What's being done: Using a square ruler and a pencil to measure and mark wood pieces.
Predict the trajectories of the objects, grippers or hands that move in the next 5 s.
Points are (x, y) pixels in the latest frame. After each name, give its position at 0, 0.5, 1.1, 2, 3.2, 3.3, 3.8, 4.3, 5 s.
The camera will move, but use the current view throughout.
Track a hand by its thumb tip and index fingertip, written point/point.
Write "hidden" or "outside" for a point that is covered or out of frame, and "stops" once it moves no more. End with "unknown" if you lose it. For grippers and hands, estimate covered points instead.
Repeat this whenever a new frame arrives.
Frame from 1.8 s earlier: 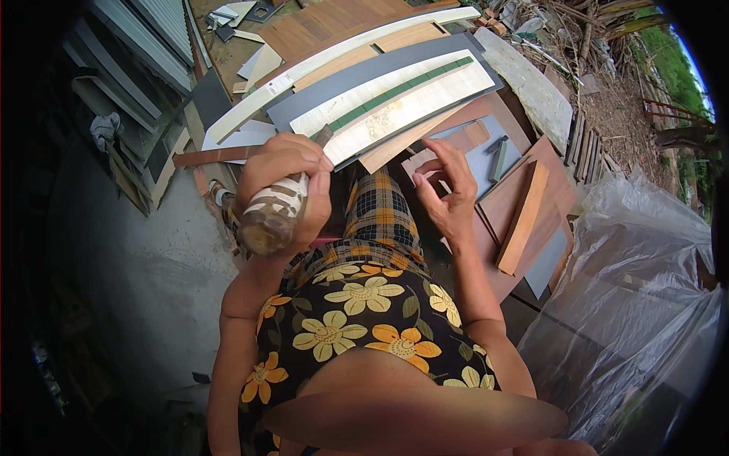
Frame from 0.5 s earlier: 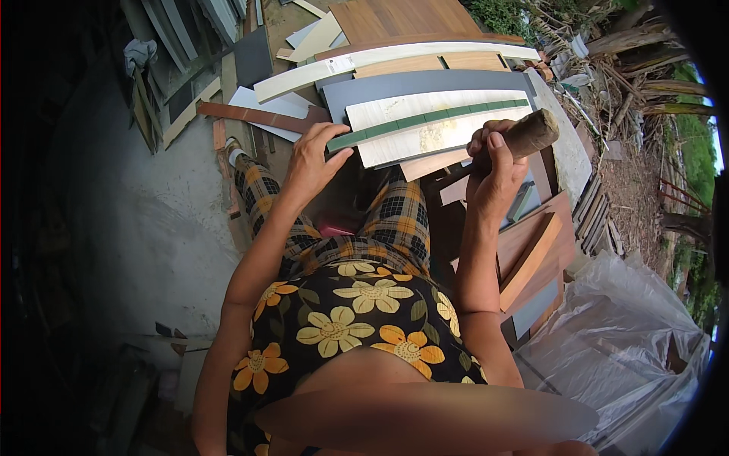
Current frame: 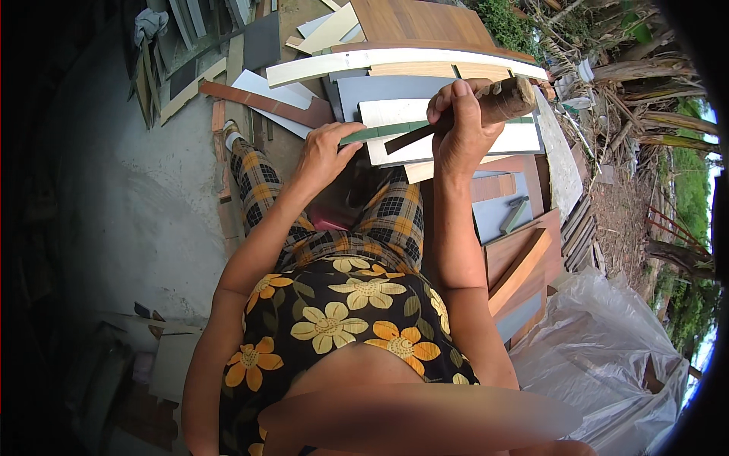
chisel with wooden handle: (478, 108) (463, 98) (463, 84) (387, 70) (403, 80) (410, 77) (418, 78) (406, 73) (415, 59)
thick orange-brown wooden block: (521, 271) (521, 271) (521, 271) (521, 271) (532, 214) (536, 185) (537, 114) (511, 121) (547, 169)
long green-faced wood strip: (419, 127) (415, 127) (417, 126) (442, 122) stops
left hand: (356, 143)/(359, 127) (357, 143)/(359, 127) (357, 144)/(359, 128) (385, 115)/(377, 80) (432, 105)/(410, 65) (440, 104)/(417, 62) (443, 100)/(421, 58) (434, 90)/(417, 57) (441, 75)/(435, 55)
right hand: (453, 83)/(453, 92) (441, 70)/(444, 78) (442, 58)/(442, 69) (356, 85)/(388, 59) (515, 232)/(532, 223) (518, 222)/(544, 198) (523, 200)/(560, 118) (507, 202)/(540, 127) (524, 226)/(551, 178)

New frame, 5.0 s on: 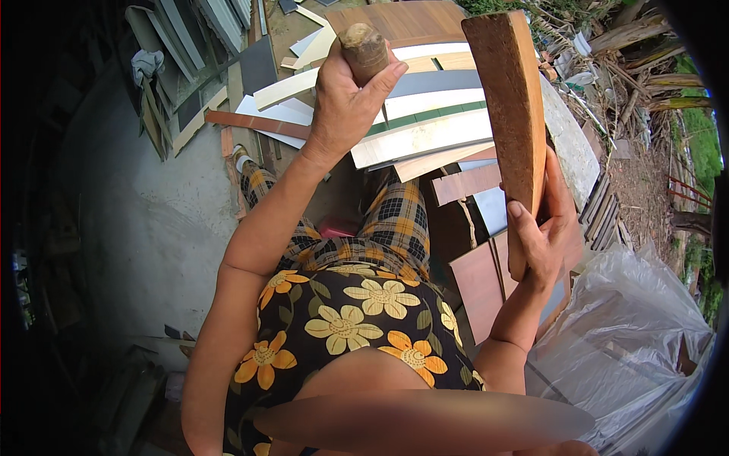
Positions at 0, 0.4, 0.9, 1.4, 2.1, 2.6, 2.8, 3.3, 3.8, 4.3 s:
chisel with wooden handle: (366, 59) (383, 65) (412, 63) (399, 73) (412, 53) (433, 62) (438, 62) (457, 60) (452, 64) (428, 31)
thick orange-brown wooden block: (516, 137) (518, 137) (538, 106) (471, 94) (518, 156) (538, 151) (554, 142) (590, 125) (531, 101) (560, 118)
left hand: (394, 68)/(384, 51) (410, 76)/(400, 59) (438, 83)/(411, 48) (431, 82)/(409, 50) (442, 65)/(427, 46) (462, 75)/(446, 60) (463, 74)/(447, 60) (480, 81)/(460, 50) (478, 79)/(457, 44) (465, 49)/(441, 28)
right hand: (509, 204)/(536, 150) (509, 205)/(540, 149) (525, 184)/(565, 100) (499, 179)/(523, 97) (513, 196)/(532, 160) (526, 197)/(547, 156) (538, 195)/(561, 149) (560, 165)/(605, 103) (526, 155)/(555, 93) (540, 169)/(573, 112)

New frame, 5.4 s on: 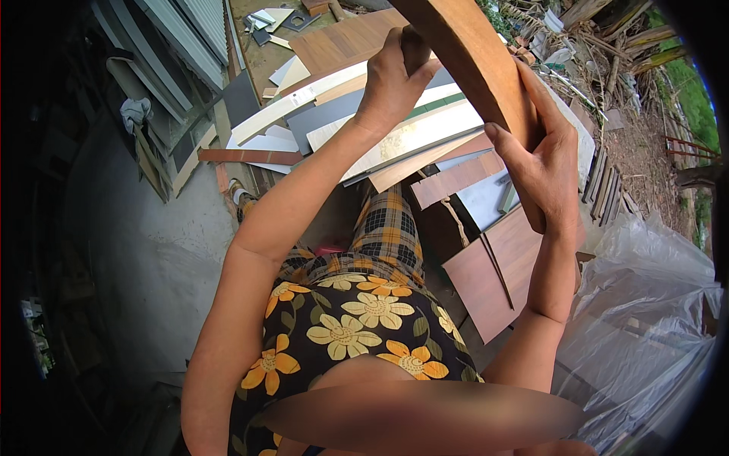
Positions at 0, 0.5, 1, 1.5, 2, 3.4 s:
chisel with wooden handle: (415, 51) (413, 27) (438, 42) (450, 43) (456, 52) (461, 37)
thick orange-brown wooden block: (483, 74) (529, 88) (532, 98) (537, 98) (514, 83) (560, 126)
left hand: (440, 62)/(414, 41) (443, 38)/(421, 29) (460, 51)/(441, 34) (471, 56)/(450, 34) (482, 62)/(459, 38) (485, 47)/(463, 32)
right hand: (492, 130)/(511, 69) (526, 138)/(551, 82) (531, 149)/(556, 94) (533, 142)/(558, 89) (515, 126)/(537, 75) (551, 169)/(577, 130)

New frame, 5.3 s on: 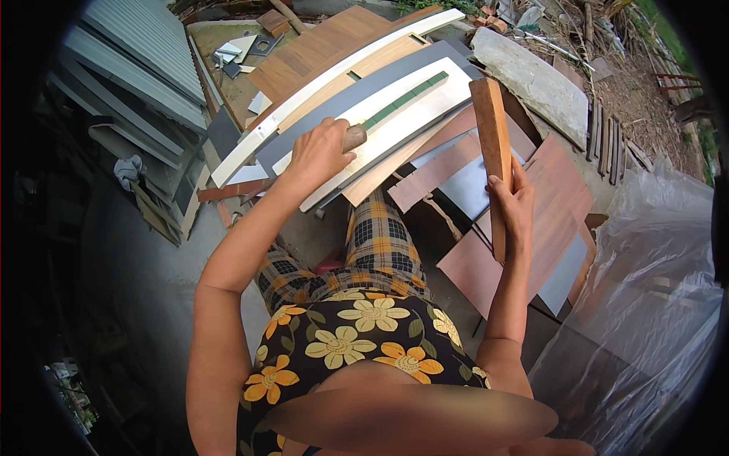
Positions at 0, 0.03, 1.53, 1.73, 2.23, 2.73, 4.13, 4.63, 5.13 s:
chisel with wooden handle: (350, 139) (347, 144) (351, 74) (347, 39) (352, 43) (363, 51) (387, 40) (342, 45) (395, 40)
thick orange-brown wooden block: (496, 160) (497, 163) (439, 139) (439, 139) (439, 138) (438, 139) (488, 84) (456, 132) (454, 133)
left hand: (350, 147)/(346, 124) (346, 153)/(342, 132) (352, 23)/(348, 25) (370, 25)/(362, 32) (375, 30)/(358, 29) (390, 40)/(360, 36) (403, 49)/(364, 23) (369, 36)/(351, 31) (411, 41)/(379, 18)
right hand: (491, 180)/(502, 155) (493, 183)/(503, 158) (435, 152)/(450, 129) (435, 153)/(451, 130) (434, 154)/(450, 131) (434, 153)/(452, 132) (482, 107)/(492, 73) (452, 145)/(469, 124) (449, 144)/(465, 125)

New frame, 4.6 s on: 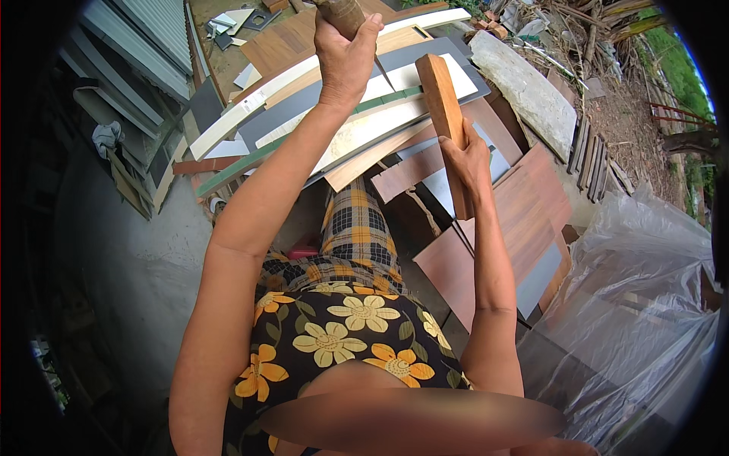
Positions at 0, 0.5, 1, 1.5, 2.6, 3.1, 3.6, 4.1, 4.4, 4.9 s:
chisel with wooden handle: (350, 23) (404, 26) (429, 23) (427, 24) (341, 50) (406, 26) (426, 25) (444, 24) (444, 23) (343, 35)
thick orange-brown wooden block: (449, 128) (448, 128) (462, 117) (509, 74) (446, 126) (464, 126) (486, 109) (545, 60) (517, 59) (508, 131)
left hand: (380, 19)/(361, 10) (421, 31)/(391, 3) (448, 34)/(417, 4) (445, 36)/(424, 6) (334, 30)/(323, 30) (432, 33)/(411, 22) (451, 39)/(427, 19) (462, 40)/(438, 11) (460, 39)/(436, 11) (345, 16)/(335, 19)
right hand: (444, 140)/(462, 121) (441, 139)/(458, 122) (458, 129)/(479, 108) (489, 79)/(516, 33) (440, 133)/(446, 119) (457, 134)/(465, 119) (477, 122)/(486, 100) (518, 64)/(551, 26) (500, 74)/(526, 34) (501, 149)/(519, 126)

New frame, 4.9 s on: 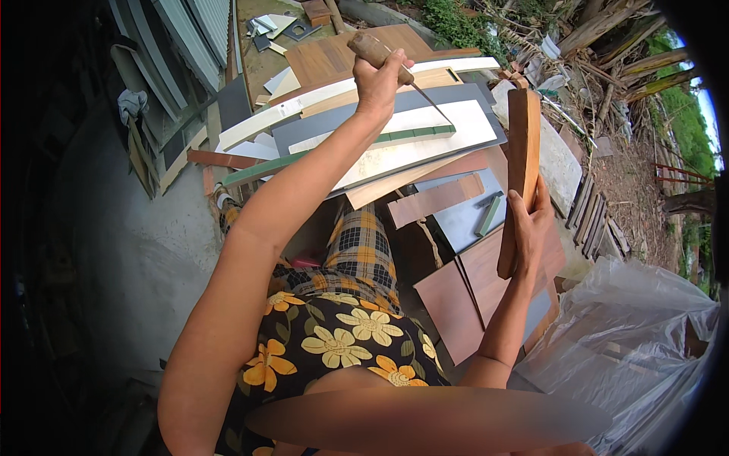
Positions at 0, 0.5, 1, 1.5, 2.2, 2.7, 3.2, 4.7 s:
chisel with wooden handle: (393, 66) (231, 142) (170, 202) (313, 231) (434, 240) (493, 243) (498, 218) (432, 208)
thick orange-brown wooden block: (522, 177) (519, 271) (514, 271) (508, 285) stops
long green-faced wood strip: (305, 156) (305, 156) (305, 156) (305, 156) (305, 156) (305, 156) (305, 156) (375, 150)
left hand: (399, 50)/(388, 50) (214, 116)/(218, 110) (143, 192)/(144, 185) (326, 245)/(316, 214) (333, 267)/(323, 230) (298, 250)/(291, 230) (258, 190)/(250, 172) (304, 188)/(298, 169)
right hand: (512, 192)/(530, 174) (508, 277)/(526, 277) (500, 243)/(524, 238) (335, 254)/(338, 207) (398, 224)/(406, 204) (454, 216)/(477, 194) (456, 192)/(478, 171) (442, 213)/(441, 198)

